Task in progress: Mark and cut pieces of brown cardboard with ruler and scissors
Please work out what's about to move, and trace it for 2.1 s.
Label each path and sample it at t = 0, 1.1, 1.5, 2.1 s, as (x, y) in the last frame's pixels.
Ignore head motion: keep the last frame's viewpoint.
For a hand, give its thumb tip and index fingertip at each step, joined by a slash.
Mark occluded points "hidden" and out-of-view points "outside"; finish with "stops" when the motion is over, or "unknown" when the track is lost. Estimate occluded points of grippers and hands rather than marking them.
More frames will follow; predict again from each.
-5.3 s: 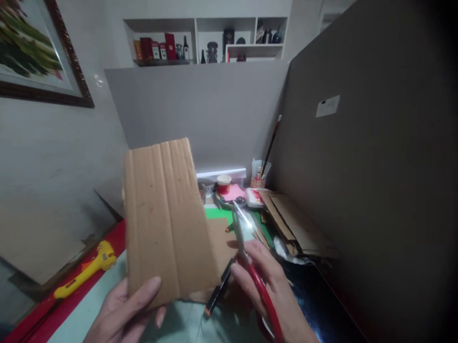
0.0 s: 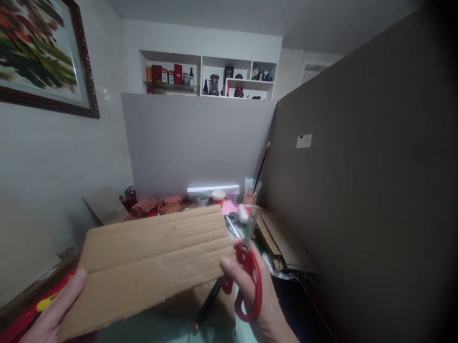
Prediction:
creased brown cardboard piece: (154, 265) (126, 272) (116, 275) (118, 277)
red-handled scissors: (242, 267) (207, 299) stops
right hand: (225, 258)/(231, 249) (186, 320)/(189, 297) (185, 313)/(188, 300) (190, 317)/(191, 302)

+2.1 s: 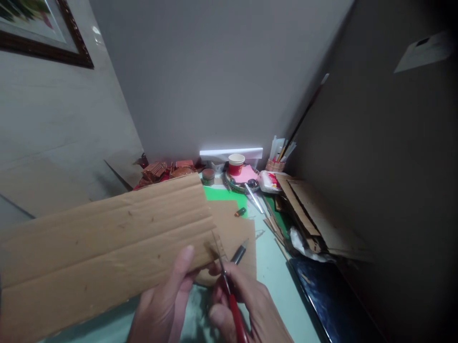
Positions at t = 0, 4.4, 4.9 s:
creased brown cardboard piece: (118, 253) (129, 266) (139, 287)
red-handled scissors: (229, 292) (244, 290) (246, 286)
left hand: (188, 245)/(179, 232) (211, 294)/(211, 277) unknown
right hand: (205, 311)/(207, 286) (222, 284)/(235, 297) (223, 280)/(229, 305)

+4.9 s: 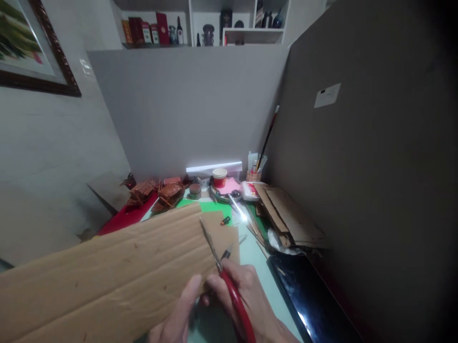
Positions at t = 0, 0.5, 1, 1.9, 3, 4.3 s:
creased brown cardboard piece: (132, 290) (149, 309) outside outside outside outside
red-handled scissors: (225, 278) (241, 292) (243, 317) outside hidden outside
right hand: (205, 275)/(212, 298) (218, 307)/(249, 311) outside/(247, 328) outside unknown

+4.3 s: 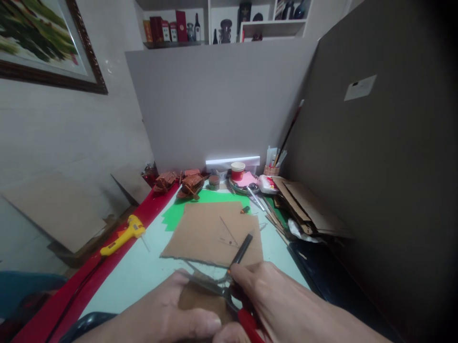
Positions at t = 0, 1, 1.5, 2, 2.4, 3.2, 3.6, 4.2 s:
creased brown cardboard piece: (200, 307) outside outside (131, 309) (165, 287) (194, 260) (189, 226) (164, 237)
red-handled scissors: (240, 311) (210, 320) (225, 310) (238, 279) (247, 258) (271, 237) (255, 252) (254, 250)
left hand: (233, 326)/(240, 342) outside/(219, 275) (160, 322)/(173, 308) (131, 222)/(142, 238) (171, 222)/(178, 227) (187, 203)/(188, 207) (129, 199)/(133, 205) (188, 239)/(171, 227)
right hand: outside/(239, 315) outside/(214, 328) outside unknown

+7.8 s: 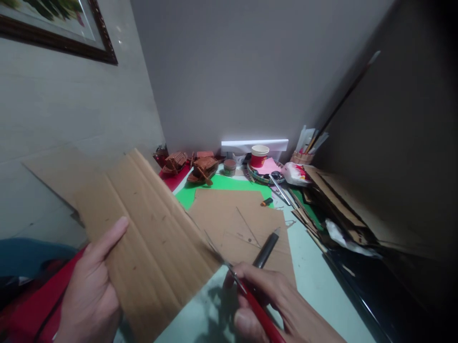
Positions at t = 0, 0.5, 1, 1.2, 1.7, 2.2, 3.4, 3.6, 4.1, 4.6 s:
creased brown cardboard piece: (147, 243) (138, 242) (141, 241) (144, 242) (148, 242) (138, 247) (131, 271) (134, 279) (132, 281) (138, 285)
red-handled scissors: (243, 288) (235, 290) (236, 295) (236, 297) (235, 295) (238, 306) (234, 326) (237, 333) (236, 334) (239, 342)
left hand: (135, 226)/(140, 216) (132, 227)/(131, 214) (134, 225)/(132, 217) (134, 222)/(134, 217) (145, 232)/(142, 217) (154, 261)/(137, 232) (152, 281)/(123, 248) (155, 288)/(129, 253) (153, 292)/(129, 249) (160, 300)/(134, 254)
right hand: (234, 313)/(223, 288) (224, 321)/(220, 310) (220, 309)/(228, 310) (220, 308)/(234, 316) (222, 292)/(232, 306) (211, 326)/(238, 321) outside/(214, 300) outside/(214, 275) (198, 338)/(212, 276) outside/(209, 261)

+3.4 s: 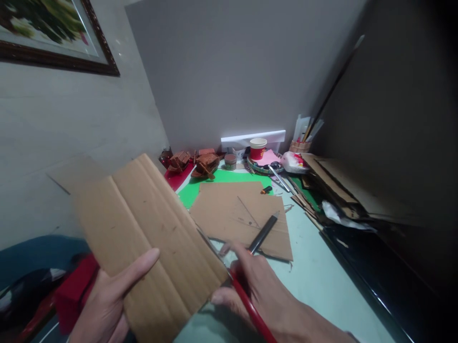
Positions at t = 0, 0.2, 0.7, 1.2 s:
creased brown cardboard piece: (149, 246) (152, 251) (150, 251) (155, 253)
left hand: (166, 250)/(140, 231) (168, 252)/(146, 234) (167, 255)/(146, 231) (173, 258)/(150, 235)
right hand: (208, 295)/(218, 268) (208, 304)/(217, 248) (205, 289)/(217, 250) (206, 306)/(212, 237)

